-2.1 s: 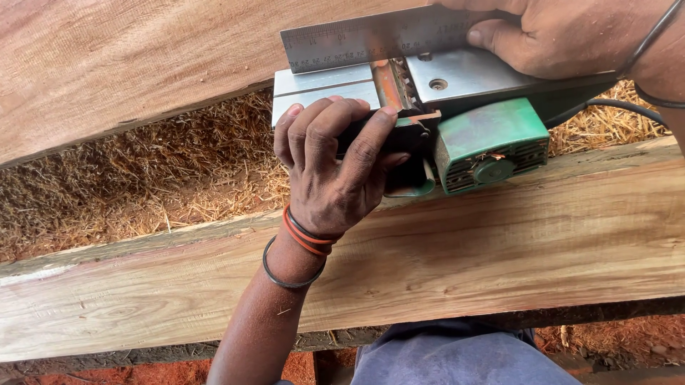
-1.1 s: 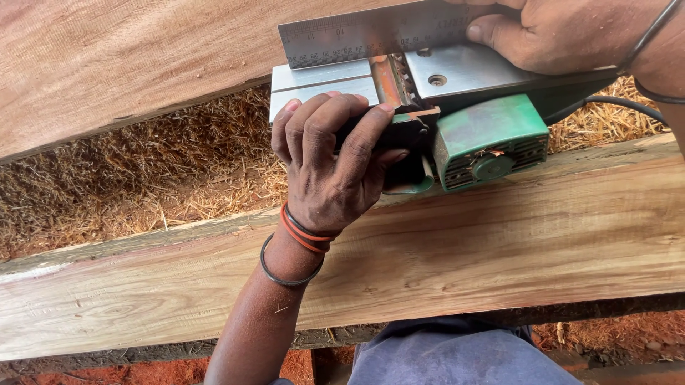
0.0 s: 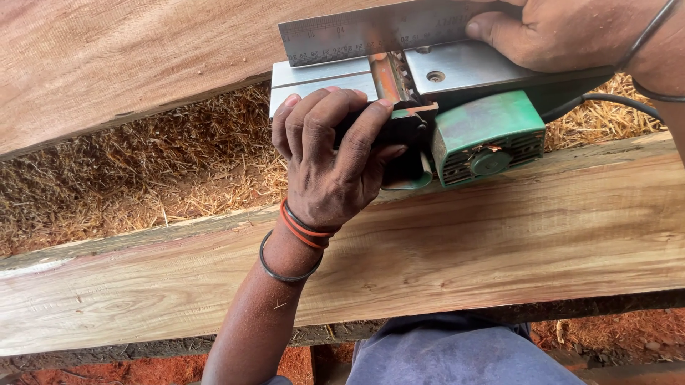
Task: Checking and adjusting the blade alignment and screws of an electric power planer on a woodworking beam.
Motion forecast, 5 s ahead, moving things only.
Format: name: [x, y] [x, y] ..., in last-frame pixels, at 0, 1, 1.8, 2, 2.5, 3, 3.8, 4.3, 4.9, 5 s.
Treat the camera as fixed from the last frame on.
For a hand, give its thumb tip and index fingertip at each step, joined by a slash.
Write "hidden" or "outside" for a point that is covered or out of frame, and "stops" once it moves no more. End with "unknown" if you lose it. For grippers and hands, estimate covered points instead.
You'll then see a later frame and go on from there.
steel try square: [425, 22] [431, 52] [428, 54] [428, 55] [428, 53] [429, 52] [428, 54] [428, 53] [425, 49] [424, 47]
green electric planer: [436, 98] [429, 109] [429, 112] [429, 112] [430, 110] [431, 110] [428, 113] [428, 112] stops
right hand: [480, 21]/[502, 17] [501, 55]/[440, 22] [496, 57]/[442, 25] [495, 58]/[436, 25] [498, 57]/[450, 22] [497, 58]/[454, 26] [495, 61]/[435, 24] [496, 58]/[436, 21] [486, 51]/[469, 30] [484, 52]/[473, 35]

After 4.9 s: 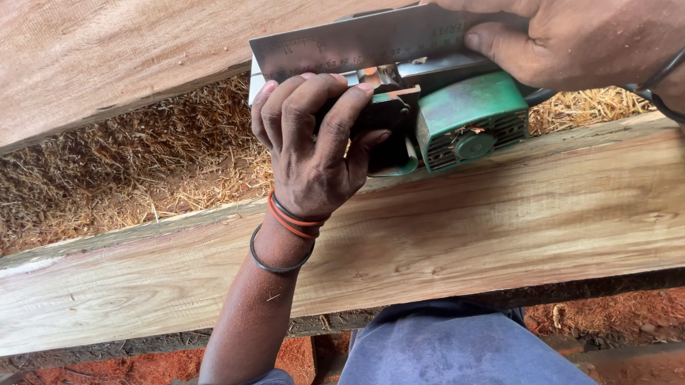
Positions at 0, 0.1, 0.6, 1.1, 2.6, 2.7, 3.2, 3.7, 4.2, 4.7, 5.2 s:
steel try square: [415, 33] [413, 31] [414, 34] [415, 35] hidden outside outside stops
green electric planer: [418, 92] [418, 91] [417, 93] [417, 94] [421, 94] [417, 95] [418, 86] [385, 71] [384, 67] [386, 77] [397, 95]
left hand: [392, 119]/[373, 81] [390, 116]/[372, 81] [385, 115]/[372, 84] [386, 116]/[373, 85] [380, 144]/[369, 87] [378, 129]/[378, 79] [369, 122]/[372, 82] [333, 112]/[351, 82] [331, 109]/[350, 78] [331, 114]/[351, 80] [356, 117]/[358, 84]
right hand: [477, 33]/[459, 11] [475, 34]/[463, 17] [470, 31]/[444, 14] [473, 31]/[446, 6] unknown

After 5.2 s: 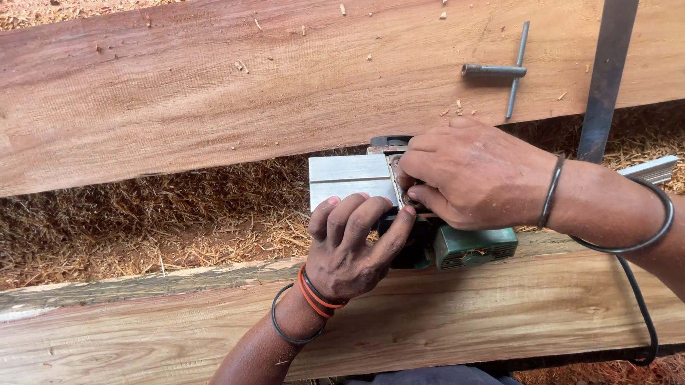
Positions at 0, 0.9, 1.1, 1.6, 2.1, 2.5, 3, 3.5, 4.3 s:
green electric planer: [437, 217] [438, 204] [439, 207] [439, 207] [430, 207] stops
T-handle socket wrench: [503, 72] [503, 72] [499, 77] [483, 136] [438, 173] [432, 178] [435, 176] [428, 142] [422, 140]
right hand: [413, 189]/[414, 182] [454, 122]/[449, 115] [507, 89]/[479, 64] [506, 125]/[483, 130] [455, 164]/[436, 165] [428, 168]/[442, 169] [428, 157]/[444, 172] [438, 144]/[421, 139] [421, 131]/[425, 137]

